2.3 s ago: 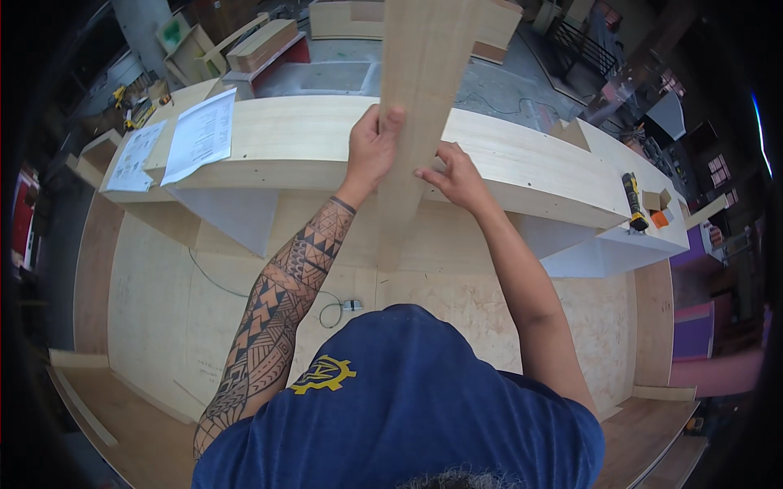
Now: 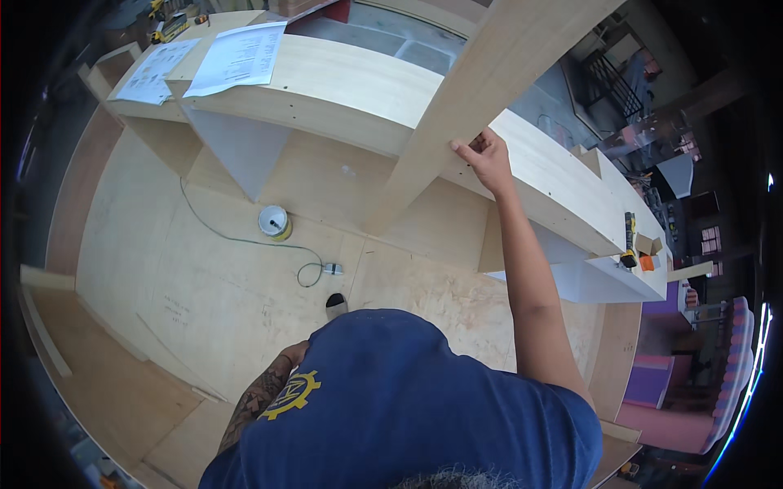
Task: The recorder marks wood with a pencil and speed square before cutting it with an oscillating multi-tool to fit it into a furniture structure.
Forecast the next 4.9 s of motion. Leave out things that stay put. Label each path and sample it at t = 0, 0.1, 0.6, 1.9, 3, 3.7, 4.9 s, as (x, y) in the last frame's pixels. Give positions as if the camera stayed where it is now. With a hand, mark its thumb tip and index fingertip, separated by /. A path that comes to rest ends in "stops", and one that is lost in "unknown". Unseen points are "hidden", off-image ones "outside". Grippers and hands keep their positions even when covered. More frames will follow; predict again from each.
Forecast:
long plywood plank: (471, 98) (468, 106) (458, 112) (478, 117) (474, 113) (463, 119) (457, 111)
yellow pencil: hidden hidden hidden (400, 171) (397, 170) (361, 166) (394, 162)
left hand: (315, 347)/(311, 342) (327, 349)/(324, 347) (319, 396)/(314, 387) (420, 169)/(411, 167) (416, 167)/(410, 170) (376, 167)/(371, 164) (413, 162)/(401, 164)
right hand: (450, 143)/(457, 135) (452, 145)/(459, 141) (455, 142)/(460, 134) (461, 146)/(473, 145) (455, 145)/(466, 143) (453, 145)/(464, 141) (450, 139)/(460, 140)

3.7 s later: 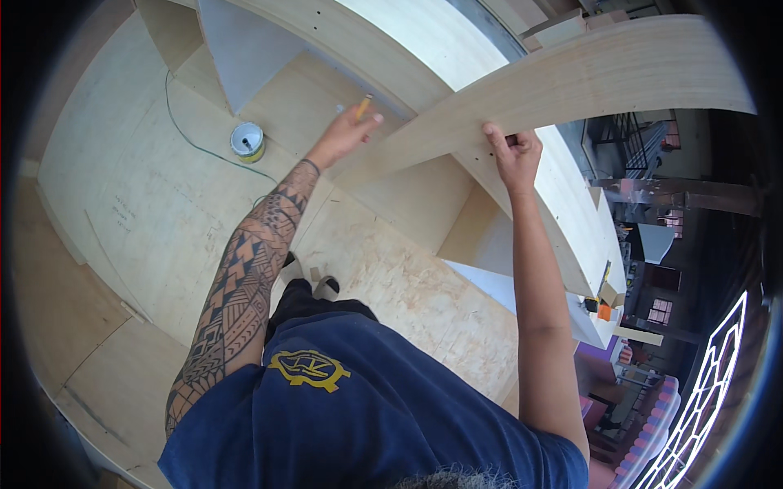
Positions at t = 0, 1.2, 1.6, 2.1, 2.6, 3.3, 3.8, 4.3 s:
long plywood plank: (504, 100) (500, 89) (500, 88) (514, 109) (520, 114) (553, 133) (573, 147) (579, 152)
yellow pencil: (363, 106) (404, 114) (399, 108) (402, 129) (415, 112) (457, 98) (460, 101) (464, 104)
left hand: (381, 113)/(375, 109) (426, 123)/(410, 120) (421, 117)/(406, 114) (413, 118)/(430, 115) (421, 102)/(422, 100) (464, 99)/(467, 97) (469, 102)/(474, 103) (471, 102)/(476, 100)
right hand: (482, 122)/(494, 123) (485, 115)/(491, 120) (483, 114)/(493, 121) (497, 122)/(504, 120) (523, 120)/(532, 103) (550, 140)/(558, 128) (568, 155)/(578, 140) (576, 164)/(585, 148)

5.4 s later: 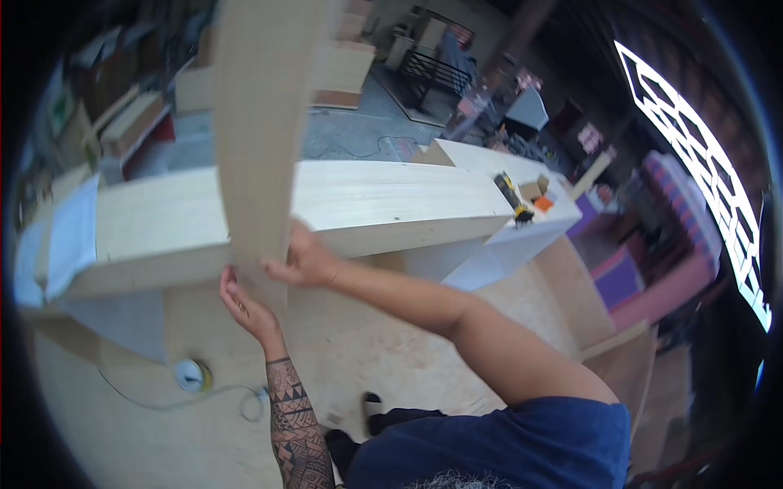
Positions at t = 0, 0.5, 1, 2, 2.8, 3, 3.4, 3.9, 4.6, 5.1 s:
long plywood plank: (257, 183) (321, 262) (451, 257) (384, 186) (354, 167) (354, 166) (333, 177) (319, 200) (280, 211) (271, 216)
yellow pencil: hidden (342, 247) hidden hidden hidden hidden hidden (170, 221) (160, 233) (239, 279)
metal speed square: hidden (522, 224) (522, 224) (522, 224) (522, 224) (524, 223) (571, 214) (403, 212) (270, 229) (271, 229)
left hand: (229, 281)/(227, 267) (311, 242)/(334, 255) (315, 219)/(344, 206) (192, 291)/(179, 294) (175, 240)/(148, 216) (182, 244)/(159, 216) (162, 262)/(138, 234) (203, 257)/(178, 240) (196, 265)/(174, 249) (248, 285)/(223, 262)
right hand: (265, 260)/(259, 231) (407, 366)/(405, 263) (475, 281)/(487, 224) (410, 188)/(410, 157) (526, 230)/(524, 239) (522, 230)/(515, 239) (569, 232)/(568, 233) (406, 196)/(396, 174) (294, 209)/(272, 196) (296, 202)/(275, 191)

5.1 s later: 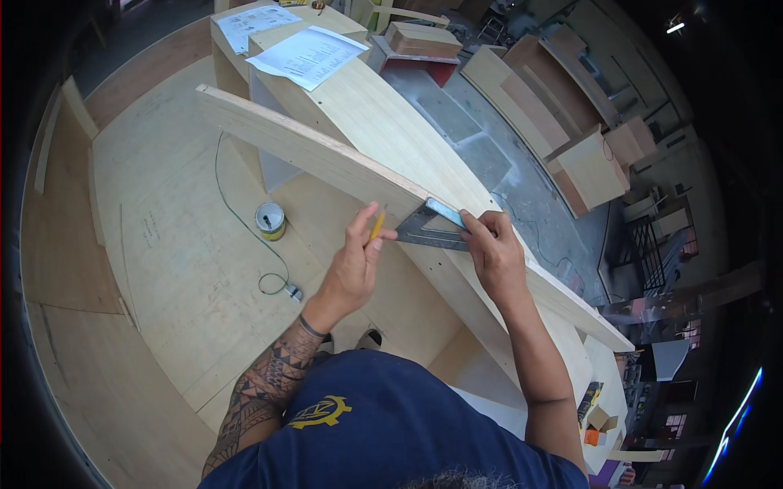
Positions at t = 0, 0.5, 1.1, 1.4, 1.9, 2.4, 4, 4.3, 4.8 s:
long plywood plank: (443, 220) (445, 215) (446, 217) (446, 216) (443, 219) (443, 221) (414, 183) stops
yellow pencil: (377, 226) (408, 219) (384, 237) (392, 227) (393, 226) (402, 214) hidden hidden hidden
metal speed square: (433, 229) (438, 229) (434, 229) (432, 228) (435, 230) (435, 229) (552, 364) (577, 387) (582, 397)
left hand: (377, 237)/(381, 205) (407, 229)/(410, 205) (378, 250)/(390, 229) (390, 236)/(396, 215) (392, 242)/(403, 219) (403, 223)/(406, 199) (341, 346)/(332, 344) (368, 367)/(359, 364) (362, 398)/(353, 392)
right hand: (466, 232)/(463, 210) (465, 231)/(463, 211) (466, 232)/(463, 212) (466, 231)/(463, 211) (467, 232)/(464, 213) (466, 231)/(462, 209) (544, 371)/(541, 369) (566, 393)/(564, 397) (563, 410)/(573, 412)

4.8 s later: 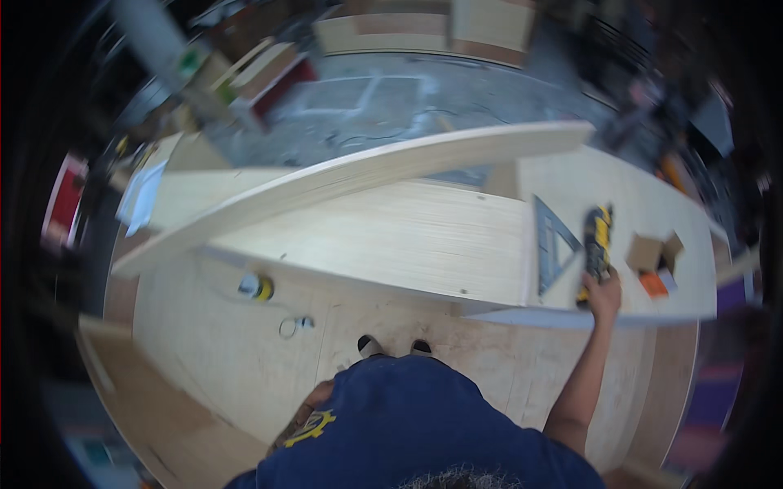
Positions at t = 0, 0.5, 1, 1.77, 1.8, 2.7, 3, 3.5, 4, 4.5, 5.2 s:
long plywood plank: (355, 174) (355, 174) (355, 174) (296, 193) stops
yellow and black oscillating multi-tool: (596, 253) (636, 247) (198, 264) (180, 321) (179, 322) stops
left hand: (344, 379)/(342, 377) (333, 388)/(334, 387) (243, 308)/(230, 267) (200, 328)/(177, 301) (201, 330)/(176, 301) (198, 333)/(167, 300) stops
right hand: (584, 274)/(610, 265) (620, 280)/(642, 254) (259, 301)/(247, 258) (226, 234)/(228, 215) stops

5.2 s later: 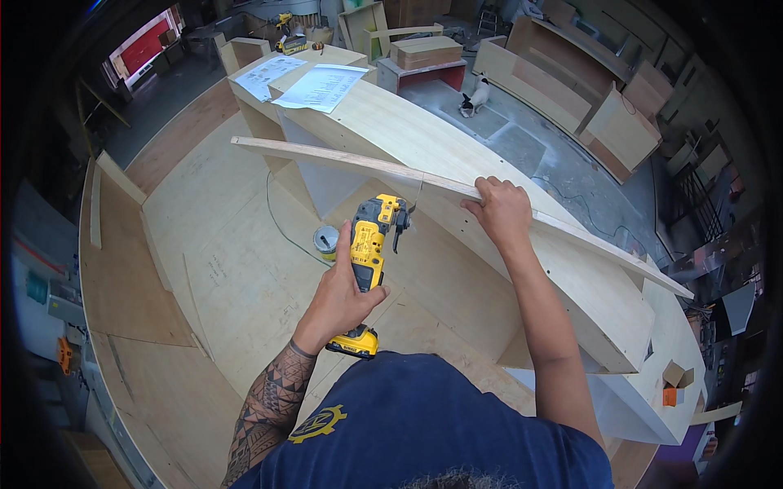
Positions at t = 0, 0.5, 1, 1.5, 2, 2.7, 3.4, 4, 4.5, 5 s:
yellow and black oscillating multi-tool: (366, 267) (366, 264) (369, 262) (369, 264) (370, 266) (363, 255) (359, 251) (353, 246) (356, 249) (360, 249)
left hand: (383, 286)/(342, 220) (384, 283)/(344, 218) (386, 281)/(345, 217) (386, 279)/(349, 218) (386, 282)/(351, 223) (382, 276)/(341, 208) (383, 276)/(346, 203) (388, 267)/(346, 200) (394, 262)/(353, 205) (389, 266)/(347, 203)

